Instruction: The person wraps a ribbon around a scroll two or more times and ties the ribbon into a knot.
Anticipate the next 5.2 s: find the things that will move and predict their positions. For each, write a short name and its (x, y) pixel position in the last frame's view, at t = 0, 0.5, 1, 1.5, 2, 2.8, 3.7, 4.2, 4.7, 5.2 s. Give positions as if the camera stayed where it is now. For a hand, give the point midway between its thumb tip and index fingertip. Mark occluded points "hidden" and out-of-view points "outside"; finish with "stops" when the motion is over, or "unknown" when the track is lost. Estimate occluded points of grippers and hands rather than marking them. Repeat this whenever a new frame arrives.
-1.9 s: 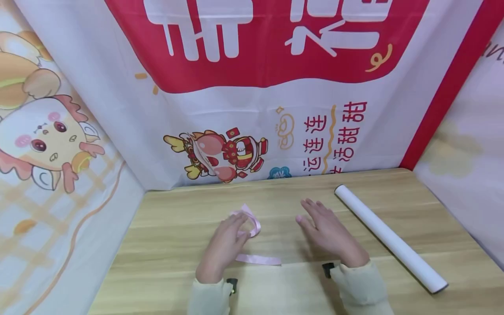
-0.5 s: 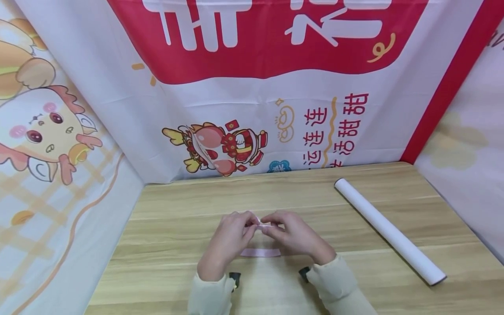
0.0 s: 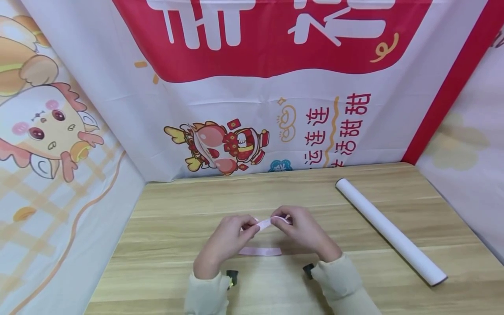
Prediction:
pink satin ribbon: (263, 225) (264, 229) (260, 220) (269, 247) (274, 228) (263, 236) (276, 250) (276, 248) (280, 247) (282, 248)
left hand: (257, 228) (250, 239) (234, 228) (266, 234) (265, 229) (225, 248) (217, 251) (205, 247) (218, 246) (212, 251)
right hand: (267, 219) (290, 205) (313, 208) (280, 228) (279, 225) (307, 220) (331, 242) (342, 243) (339, 243) (347, 241)

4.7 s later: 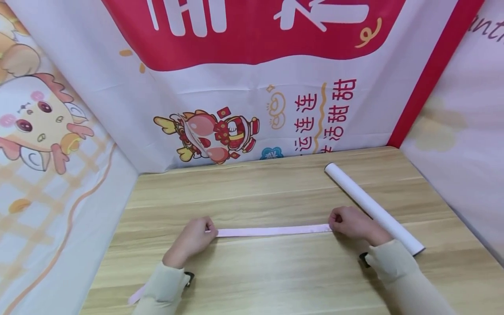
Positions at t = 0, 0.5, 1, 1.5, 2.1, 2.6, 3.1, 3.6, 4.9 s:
pink satin ribbon: (272, 231) (274, 231) (273, 229) (272, 230) (273, 231) (271, 231) (271, 231) (270, 230) (259, 232)
white rolled scroll: (374, 208) (374, 208) (374, 208) (374, 208) (374, 208) (374, 208) (385, 214) (385, 209) (273, 234)
right hand: (327, 225) (334, 223) (341, 219) (353, 209) (373, 221) (372, 219) (390, 225) (387, 219) (273, 238)

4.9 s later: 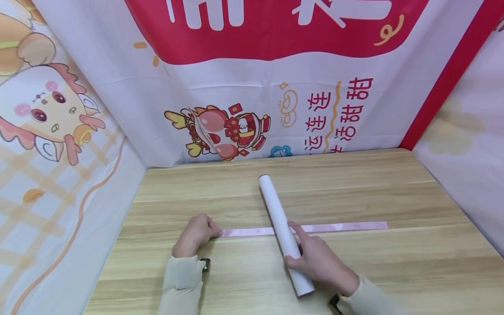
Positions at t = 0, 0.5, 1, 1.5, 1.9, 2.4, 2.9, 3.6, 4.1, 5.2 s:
pink satin ribbon: (268, 231) (266, 232) (264, 231) (264, 232) (264, 232) (264, 232) (264, 231) (262, 227) (272, 212) (313, 216)
white rolled scroll: (284, 234) (278, 240) stops
left hand: (216, 233) (215, 233) (216, 233) (215, 234) (215, 235) (215, 234) (211, 230) (235, 209) (275, 191) (322, 225)
right hand: (283, 238) (270, 242) (266, 244) (262, 245) (300, 226) (338, 232) (334, 218) (312, 200) (315, 220) (327, 221)

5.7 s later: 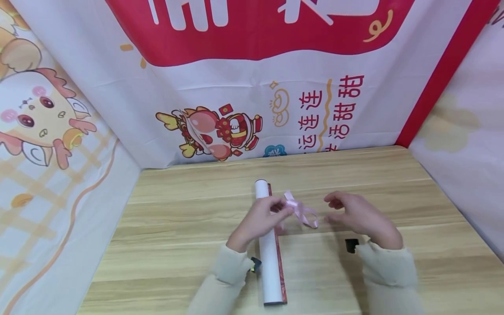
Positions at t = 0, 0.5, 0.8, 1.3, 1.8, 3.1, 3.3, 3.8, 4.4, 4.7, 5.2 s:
pink satin ribbon: (295, 210) (274, 213) (267, 216) (266, 218) (266, 219) (267, 218) stops
left hand: (288, 209) (242, 182) (220, 184) (197, 190) (218, 197) (259, 213) stops
right hand: (318, 210) (308, 216) (308, 211) (332, 190) (338, 198) (279, 223) (278, 221) (271, 216) (261, 216) (264, 213) (259, 222)

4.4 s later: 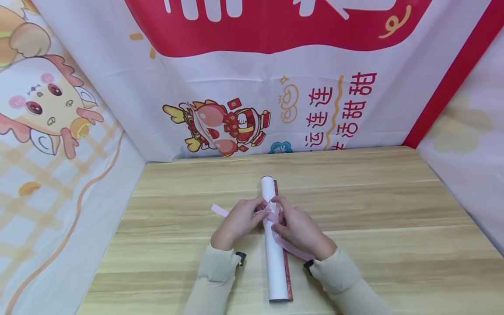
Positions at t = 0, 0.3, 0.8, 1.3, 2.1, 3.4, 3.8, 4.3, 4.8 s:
left hand: (266, 210) (266, 210) (266, 212) (266, 213) (266, 214) (266, 216) (267, 214) (260, 212) (247, 210)
right hand: (268, 213) (272, 210) (266, 219) (268, 215) (268, 213) (270, 218) (270, 213) (273, 211) (283, 195)

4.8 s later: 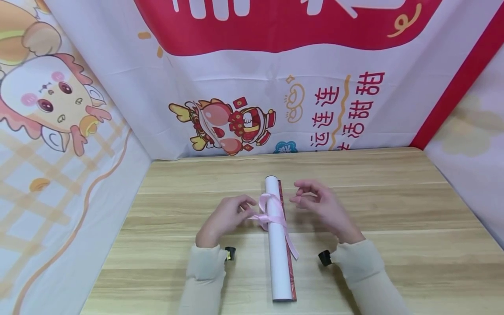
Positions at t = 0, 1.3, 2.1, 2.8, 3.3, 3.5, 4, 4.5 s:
left hand: (252, 209) (250, 210) (246, 212) (239, 217) (249, 217) (257, 220) (256, 228) (259, 238)
right hand: (289, 194) (300, 192) (284, 218) (307, 223) (305, 220) (295, 221) stops

